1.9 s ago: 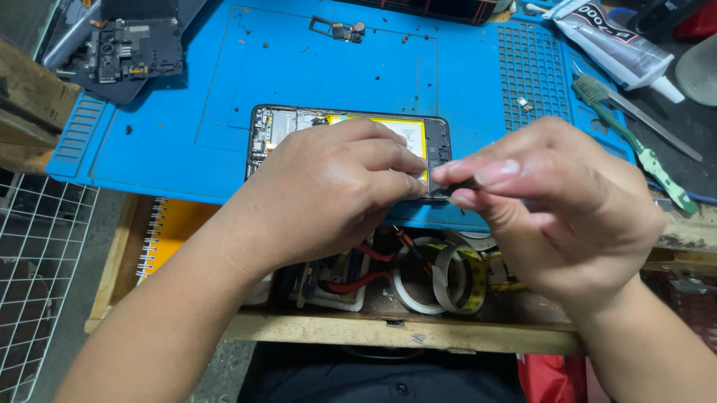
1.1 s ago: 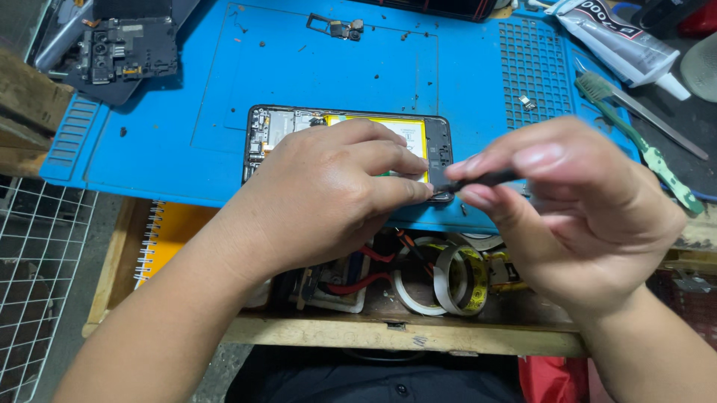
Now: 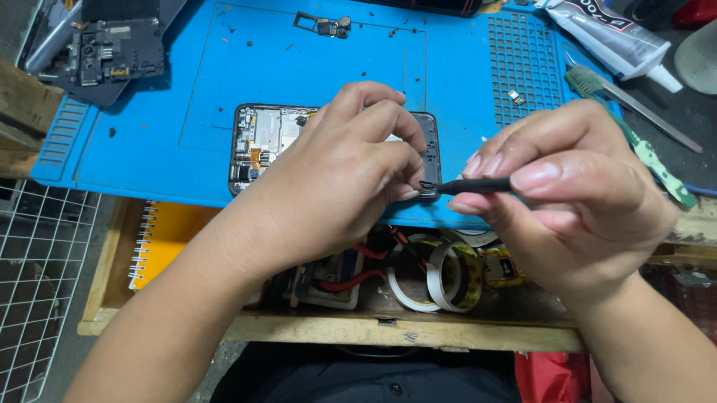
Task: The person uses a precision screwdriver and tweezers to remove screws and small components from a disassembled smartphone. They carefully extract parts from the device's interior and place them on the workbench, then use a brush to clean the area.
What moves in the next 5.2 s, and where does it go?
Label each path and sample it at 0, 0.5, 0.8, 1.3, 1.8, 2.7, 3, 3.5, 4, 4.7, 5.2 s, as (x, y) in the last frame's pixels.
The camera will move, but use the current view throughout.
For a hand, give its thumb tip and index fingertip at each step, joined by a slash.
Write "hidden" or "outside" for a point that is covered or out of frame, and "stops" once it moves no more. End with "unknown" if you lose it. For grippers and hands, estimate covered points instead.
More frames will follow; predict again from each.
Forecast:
black precision screwdriver with yellow cap: (502, 185) (472, 189) (462, 171) (464, 170) (595, 91) (459, 188) (502, 176) (551, 203) (632, 175) (592, 144) (530, 105)
small silver metal component: (428, 187) hidden hidden hidden (440, 171) hidden hidden (481, 151) (489, 158) (500, 62) (500, 62)
left hand: (405, 190)/(407, 178) (405, 190)/(407, 169) (402, 186)/(407, 162) (403, 188)/(406, 163) (407, 172)/(406, 164) (400, 83)/(399, 77) (414, 89)/(423, 84) (480, 171)/(488, 161) (494, 170)/(491, 157) (419, 226)/(428, 101) (404, 222)/(409, 106)
right hand: (478, 195)/(510, 177) (459, 205)/(484, 171) (452, 187)/(479, 143) (463, 183)/(477, 129) (567, 130)/(629, 72) (477, 208)/(445, 172) (512, 183)/(479, 160) (508, 167)/(502, 173) outside/(616, 162) (553, 128)/(547, 114) (577, 151)/(523, 115)

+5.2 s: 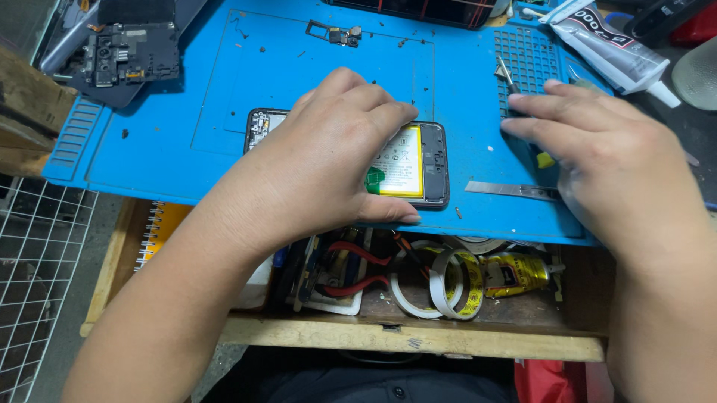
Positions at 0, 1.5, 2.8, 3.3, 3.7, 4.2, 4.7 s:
black precision screwdriver with yellow cap: (524, 112) (485, 105) stops
slim metal utility knife: (553, 194) (572, 155) (532, 133) (535, 135) (534, 135) (529, 140) (499, 140)
black plastic phone speaker cover: (435, 162) (441, 148) (442, 158) (447, 157) (446, 162) (435, 168) (429, 165)
left hand: (403, 222)/(409, 110) (421, 204)/(431, 127) (419, 212)/(440, 85) (422, 211)/(443, 96) (419, 218)/(449, 107) (411, 210)/(435, 104) (407, 219)/(432, 85)
right hand: (570, 156)/(518, 121) (466, 109)/(469, 108) (472, 121)/(473, 116) (478, 124)/(477, 128) (485, 122)/(481, 123) (465, 160)/(476, 125) (434, 173)/(462, 115)

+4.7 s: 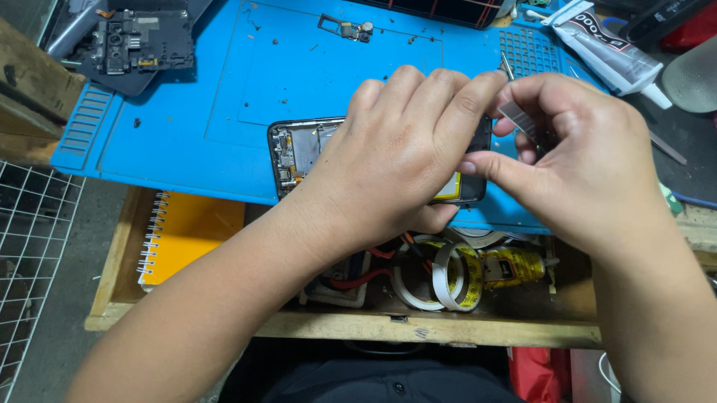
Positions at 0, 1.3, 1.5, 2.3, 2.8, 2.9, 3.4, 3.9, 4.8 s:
slim metal utility knife: (538, 134) (538, 149) (564, 151) (570, 187) (573, 182) (566, 184) (562, 189) (580, 212) (587, 201)
left hand: (440, 210)/(491, 76) (441, 215)/(485, 108) (438, 212)/(486, 108) (441, 213)/(486, 105) (442, 212)/(486, 107) stops
right hand: (468, 165)/(499, 109) (515, 166)/(501, 122) (551, 116)/(525, 106) (518, 167)/(530, 160) (518, 170)/(516, 168) (514, 165)/(512, 166) (513, 170)/(507, 170) (521, 199)/(525, 188) (523, 185)/(526, 176)

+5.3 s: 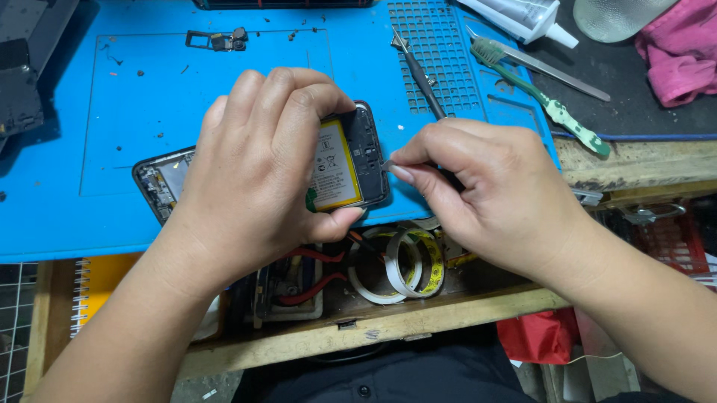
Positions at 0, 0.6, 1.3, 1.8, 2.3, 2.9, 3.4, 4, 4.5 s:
opened smartphone with yellow-edged battery: (267, 179) (265, 183) (262, 184) (261, 187) (271, 189) (258, 190) (259, 188) (265, 187) (259, 159)
slim metal utility knife: (487, 182) (459, 188) (446, 184) (437, 187) (382, 163) (437, 207) (537, 152) (512, 122) (531, 112)
black plastic phone speaker cover: (366, 153) (367, 158) (368, 162) (378, 159) (378, 198) (379, 243) (448, 198) (441, 156) (441, 156)
left hand: (346, 215)/(341, 109) (347, 219)/(340, 114) (346, 224)/(331, 115) (351, 223)/(324, 122) (345, 226)/(334, 117) (353, 239)/(325, 91) (349, 227)/(327, 84) (348, 243)/(341, 82) (289, 237)/(258, 205)
right hand: (401, 176)/(410, 167) (406, 165)/(406, 178) (381, 186)/(389, 157) (365, 162)/(387, 162) (343, 176)/(369, 167) (366, 226)/(394, 181) (467, 159)/(485, 117) (452, 132)/(465, 105) (471, 120)/(481, 91)

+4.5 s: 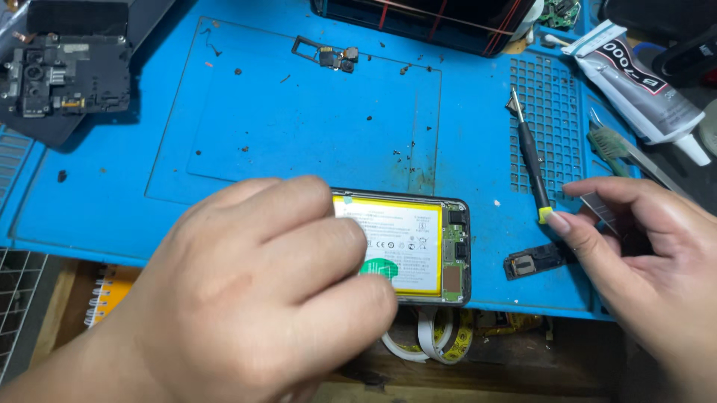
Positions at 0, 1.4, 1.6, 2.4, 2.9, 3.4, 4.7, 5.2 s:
slim metal utility knife: (630, 235) (614, 211) (612, 210) (614, 214) (581, 269) (576, 267) (605, 215) (594, 211)
left hand: (361, 344)/(340, 307) (407, 277)/(431, 233) (399, 271)/(430, 225) (418, 265)/(432, 236) (422, 266)/(420, 241) (429, 265)/(424, 244) (422, 280)/(452, 254) (425, 279)/(449, 252)
right hand: (555, 220)/(572, 191) (546, 201)/(528, 173) (545, 202)/(529, 176) (572, 209)/(566, 182) (516, 250)/(503, 216) (498, 237)/(498, 208) (526, 186)/(530, 159) (512, 189)/(518, 159)

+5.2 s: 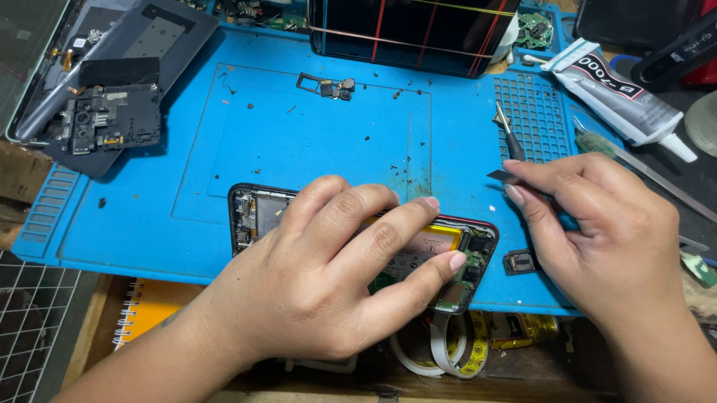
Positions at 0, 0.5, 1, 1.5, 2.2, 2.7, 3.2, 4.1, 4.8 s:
opened smartphone with yellow-edged battery: (360, 250) (358, 249) (354, 246) (344, 253) (336, 255) stops
slim metal utility knife: (594, 209) (607, 201) (620, 193) (590, 215) (578, 205) stops
green toothbrush: (643, 208) (643, 208) (643, 208) (643, 208) (686, 189) (550, 227) (535, 237) (515, 252) (544, 295)
left hand: (425, 280)/(446, 253) (425, 278)/(447, 251) (428, 272)/(440, 247) (405, 312)/(439, 238) (402, 323)/(426, 237) (398, 324)/(423, 235) (392, 325)/(411, 240) (397, 328)/(415, 244) (391, 332)/(411, 250)

